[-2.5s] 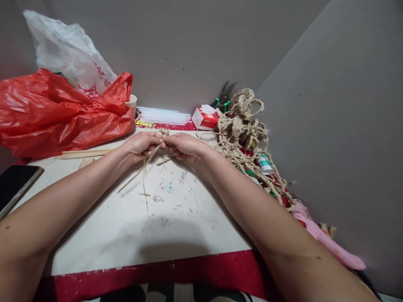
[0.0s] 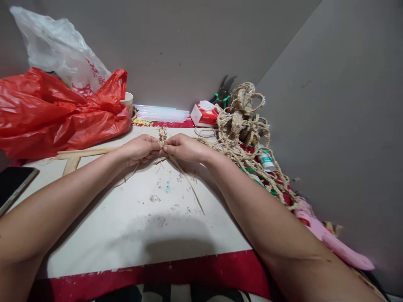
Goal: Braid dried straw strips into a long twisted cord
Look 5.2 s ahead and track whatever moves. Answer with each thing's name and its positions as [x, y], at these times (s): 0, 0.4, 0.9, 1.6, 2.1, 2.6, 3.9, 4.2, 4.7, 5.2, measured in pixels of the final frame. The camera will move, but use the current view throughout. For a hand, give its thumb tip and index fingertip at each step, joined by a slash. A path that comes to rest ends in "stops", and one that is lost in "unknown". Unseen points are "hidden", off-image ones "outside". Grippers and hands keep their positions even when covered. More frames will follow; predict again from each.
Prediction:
wide dried straw strip: [71, 166] [71, 166] [71, 166] [71, 166] [71, 166] [71, 166] [71, 166] [31, 224] [113, 219] [161, 187]
right hand: [166, 150]/[166, 156] [169, 146]/[168, 153] [163, 151]/[163, 156] [164, 130]/[170, 142] [159, 143]/[165, 153] [160, 146]/[172, 152] [158, 149]/[170, 151] stops

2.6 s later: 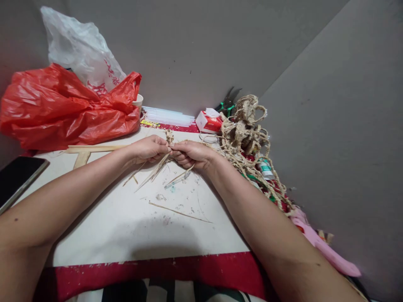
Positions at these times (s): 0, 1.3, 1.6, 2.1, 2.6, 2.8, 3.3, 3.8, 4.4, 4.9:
wide dried straw strip: [82, 160] [82, 160] [46, 212] [127, 212] [169, 185] [162, 184] [141, 176] [157, 178] [167, 183] [191, 182]

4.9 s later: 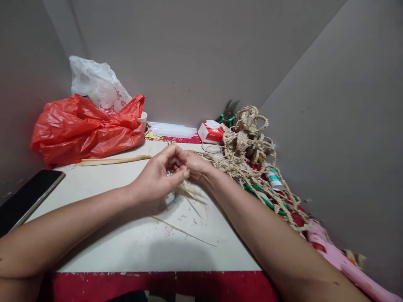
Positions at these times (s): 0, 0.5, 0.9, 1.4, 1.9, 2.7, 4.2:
wide dried straw strip: [188, 192] hidden hidden hidden hidden hidden [90, 223]

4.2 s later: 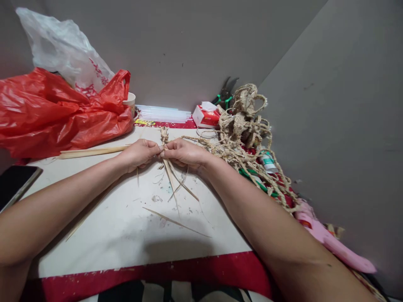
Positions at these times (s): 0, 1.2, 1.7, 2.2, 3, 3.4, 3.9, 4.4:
braided straw cord: [164, 149] [163, 149] [164, 149] [161, 150] [154, 147] [157, 146] stops
left hand: [165, 148]/[155, 156] [164, 152]/[157, 157] [163, 154]/[162, 160] [164, 153]/[153, 156] [159, 150]/[151, 153] [157, 149]/[153, 157] [155, 162]/[157, 160] [155, 140]/[157, 147]
right hand: [157, 157]/[167, 158] [161, 157]/[168, 159] [169, 156]/[175, 161] unknown

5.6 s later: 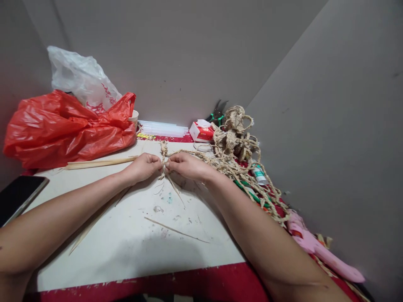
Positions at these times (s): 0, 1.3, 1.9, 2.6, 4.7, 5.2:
left hand: [164, 164]/[162, 171] [166, 165]/[165, 171] [158, 178]/[159, 180] [157, 161]/[152, 163] unknown
right hand: [166, 165]/[169, 172] [157, 161]/[168, 170] [158, 165]/[172, 167] [160, 160]/[166, 166] [114, 180]/[113, 178] [105, 188]/[105, 185]

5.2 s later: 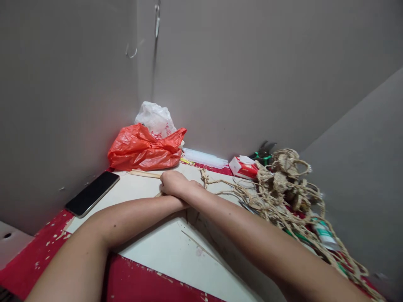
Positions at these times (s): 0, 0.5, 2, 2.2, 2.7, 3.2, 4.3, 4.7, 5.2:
braided straw cord: hidden hidden [207, 183] [206, 180] [205, 181] [203, 180] [199, 176] [205, 179] [207, 179]
wide dried straw strip: hidden [200, 203] [212, 237] [212, 234] [213, 233] [203, 232] [210, 218] [224, 186] [224, 204]
right hand: [157, 191]/[157, 188] [197, 169]/[194, 162] [207, 201]/[208, 196] [208, 199]/[210, 199] [210, 208]/[207, 206] [215, 201]/[219, 200] [196, 180]/[192, 180] [213, 182]/[213, 185] [221, 179]/[214, 185]

